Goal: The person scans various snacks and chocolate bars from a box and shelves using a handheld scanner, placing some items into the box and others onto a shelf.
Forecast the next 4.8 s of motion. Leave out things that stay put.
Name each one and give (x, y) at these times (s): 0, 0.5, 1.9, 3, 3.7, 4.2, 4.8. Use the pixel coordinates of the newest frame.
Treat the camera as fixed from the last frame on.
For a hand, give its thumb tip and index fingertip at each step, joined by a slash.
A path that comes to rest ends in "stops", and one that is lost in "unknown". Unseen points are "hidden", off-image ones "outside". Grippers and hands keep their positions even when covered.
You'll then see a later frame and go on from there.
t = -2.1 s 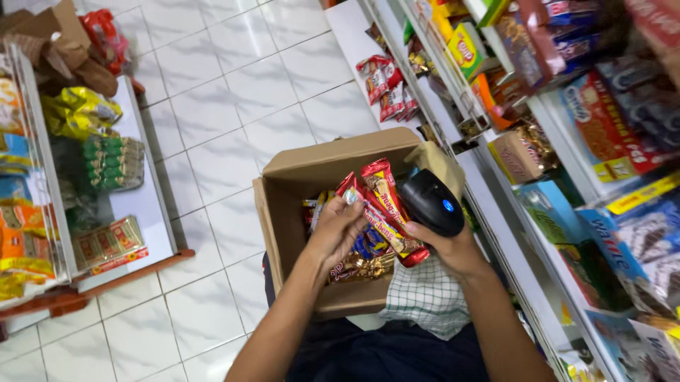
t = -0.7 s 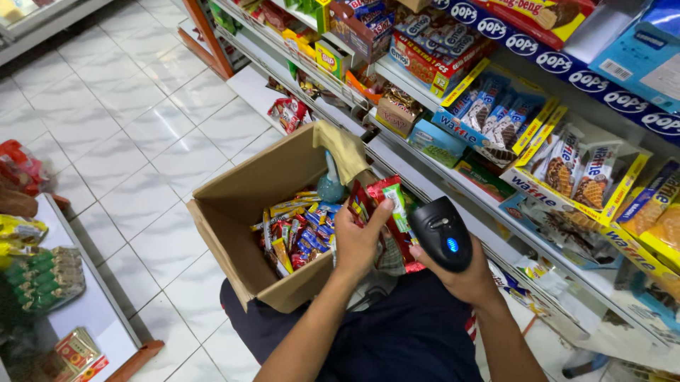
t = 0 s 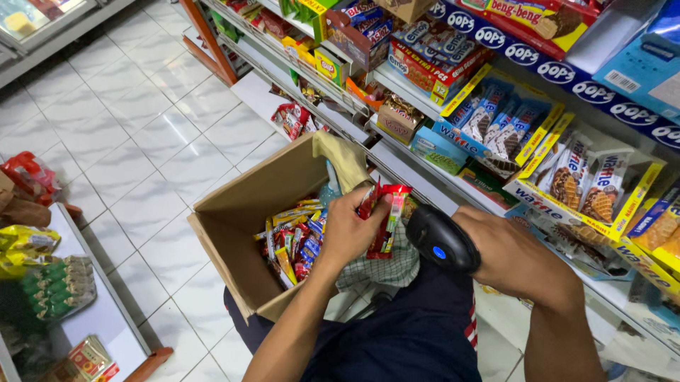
black handheld barcode scanner: (441, 240) (440, 218) (441, 221) (476, 208) (545, 287) (564, 242) (644, 139)
red Beng-Beng chocolate bar: (389, 221) (402, 226) (381, 181) (411, 193) (463, 217) (491, 176) (522, 77)
red Beng-Beng chocolate bar: (369, 202) (366, 207) (366, 192) (393, 206) (477, 218) (479, 205) (514, 123)
left hand: (389, 199)/(384, 205) (388, 195)/(395, 198) (363, 189)/(367, 188) (394, 210)/(389, 198) (442, 190)/(455, 187) (458, 186)/(457, 148) (484, 69)/(491, 73)
right hand: (461, 258)/(451, 235) (414, 246)/(422, 209) (415, 231)/(414, 219) (435, 221)/(455, 197) (563, 262)/(522, 250) (505, 259)/(533, 220) (570, 145)/(601, 125)

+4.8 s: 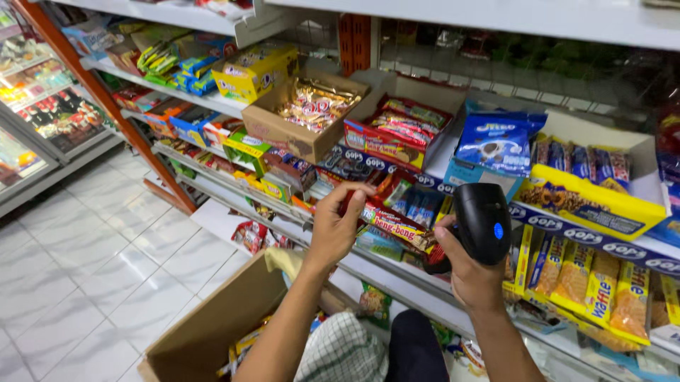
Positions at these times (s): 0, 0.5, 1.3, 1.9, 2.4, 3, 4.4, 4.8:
black handheld barcode scanner: (481, 223) (562, 180) (455, 113) (427, 161) (439, 175) (435, 170) (418, 190) (332, 269)
red Beng-Beng chocolate bar: (391, 193) (369, 158) (353, 165) (353, 160) (381, 119) (381, 103) (381, 103) hidden
red Beng-Beng chocolate bar: (395, 226) (446, 174) (370, 120) (372, 117) (372, 117) (372, 117) (372, 117) hidden
left hand: (362, 194)/(370, 193) (377, 156)/(377, 119) (364, 167)/(359, 153) (360, 157)/(360, 139) (385, 118)/(371, 119) (378, 176)/(368, 152) (380, 173)/(370, 140) (298, 290)/(298, 285)
right hand: (440, 234)/(453, 217) (503, 183)/(529, 167) (419, 133)/(431, 118) (405, 166)/(425, 141) (410, 175)/(428, 161) (409, 170)/(429, 152) (392, 195)/(417, 176) (311, 283)/(311, 268)

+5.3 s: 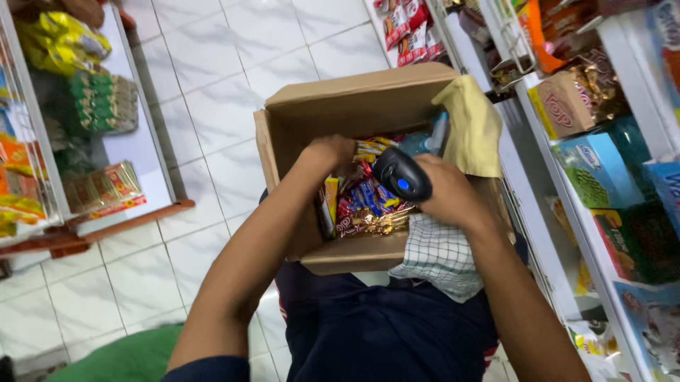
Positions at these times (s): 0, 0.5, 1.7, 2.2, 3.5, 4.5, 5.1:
black handheld barcode scanner: (402, 175) (399, 197) (406, 161) (408, 151) outside outside outside
red Beng-Beng chocolate bar: hidden hidden hidden hidden (500, 265) (619, 323) (612, 326)
red Beng-Beng chocolate bar: hidden hidden hidden hidden (598, 322) (585, 363) (577, 361)
left hand: (352, 174)/(345, 162) (356, 155)/(358, 143) (361, 178)/(360, 171) (372, 182)/(373, 168) (526, 241)/(527, 247) (642, 351)/(626, 344) (639, 353)/(624, 345)
right hand: (411, 192)/(402, 168) (414, 207)/(406, 196) (407, 180)/(415, 166) (401, 171)/(413, 160) (622, 378)/(656, 374) outside outside

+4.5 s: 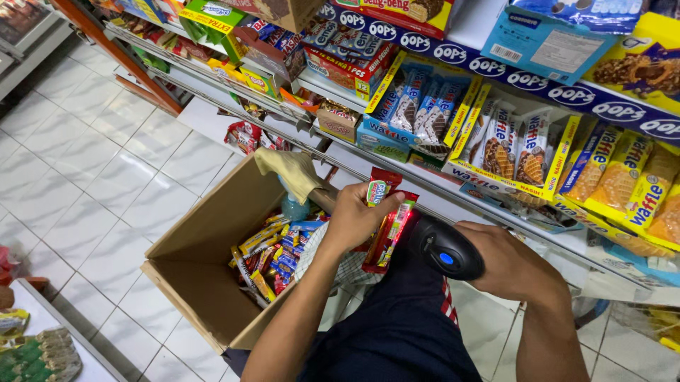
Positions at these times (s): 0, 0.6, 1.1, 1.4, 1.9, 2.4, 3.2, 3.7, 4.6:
black handheld barcode scanner: (446, 249) (450, 248) (449, 225) (456, 220) (454, 215) (431, 208) (433, 195) (411, 232) (447, 197)
red Beng-Beng chocolate bar: (379, 196) (385, 200) (379, 213) (374, 221) (368, 227) (366, 231) (356, 213) (335, 206) (391, 236)
red Beng-Beng chocolate bar: (391, 231) (393, 235) (408, 235) (413, 229) (413, 221) (380, 201) (361, 223) (344, 215) (380, 204)
left hand: (399, 199)/(397, 203) (405, 202)/(403, 205) (403, 197)/(405, 200) (383, 193)/(381, 188) (362, 194)/(392, 188) (347, 197)/(383, 188) (367, 210)/(368, 198) (346, 200)/(344, 186) (402, 238)/(399, 203)
right hand: (452, 269)/(449, 248) (455, 268)/(450, 246) (424, 254)/(429, 230) (422, 245)/(433, 219) (421, 235)/(431, 216) (405, 230)/(410, 206) (397, 216)/(414, 192) (393, 253)/(395, 245) (415, 216)/(432, 183)

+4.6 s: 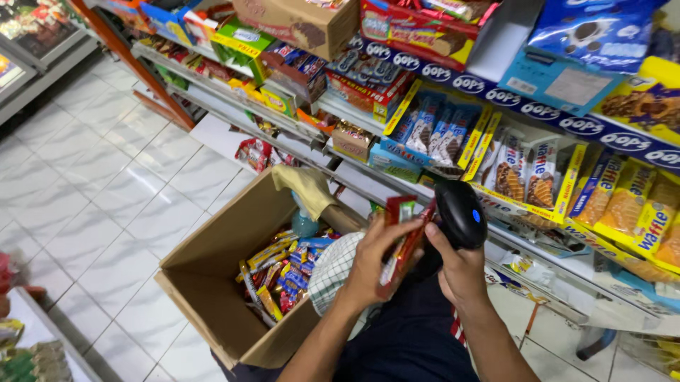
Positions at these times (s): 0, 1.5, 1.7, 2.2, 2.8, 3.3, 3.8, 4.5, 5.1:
black handheld barcode scanner: (460, 214) (577, 37) outside outside (550, 0) (489, 43) (474, 46) (418, 107) (271, 246)
red Beng-Beng chocolate bar: (407, 249) (451, 39) outside outside outside outside outside outside hidden
red Beng-Beng chocolate bar: (398, 218) (340, 70) (368, 26) (382, 5) outside outside outside outside hidden
left hand: (418, 251)/(416, 217) (361, 74)/(361, 29) (377, 51)/(407, 9) (381, 9)/outside outside outside (441, 0)/outside (350, 120)/(350, 103) (247, 274)/(239, 268)
right hand: (429, 231)/(446, 201) (506, 64)/(529, 39) outside outside (494, 12)/outside (447, 62)/(458, 54) (437, 62)/(460, 46) (380, 115)/(379, 93) (282, 251)/(268, 241)

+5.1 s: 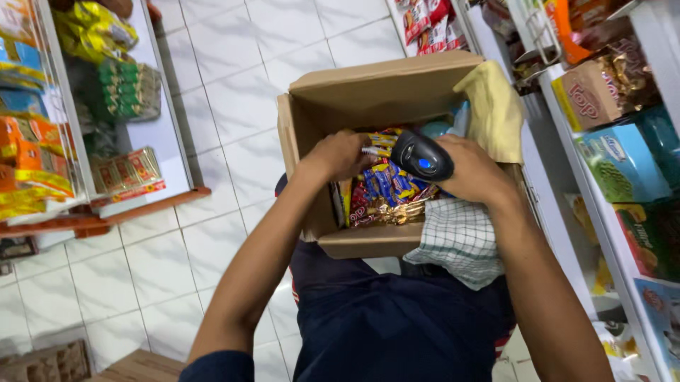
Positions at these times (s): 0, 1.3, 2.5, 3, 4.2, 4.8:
black handheld barcode scanner: (422, 157) (411, 182) (512, 139) (558, 215) (465, 261) (568, 240)
red Beng-Beng chocolate bar: hidden hidden (436, 151) (482, 238) (476, 181) (517, 218)
red Beng-Beng chocolate bar: hidden hidden (404, 138) (446, 213) (410, 206) (441, 251)
left hand: (370, 159)/(365, 145) (374, 153)/(367, 148) (442, 147)/(439, 134) (481, 234)/(483, 214) (423, 183)/(416, 181) (481, 257)/(480, 251)
right hand: (427, 172)/(423, 150) (429, 190)/(415, 181) (463, 166)/(481, 140) (496, 227)/(525, 202) (427, 277)/(428, 269) (537, 238)/(535, 226)

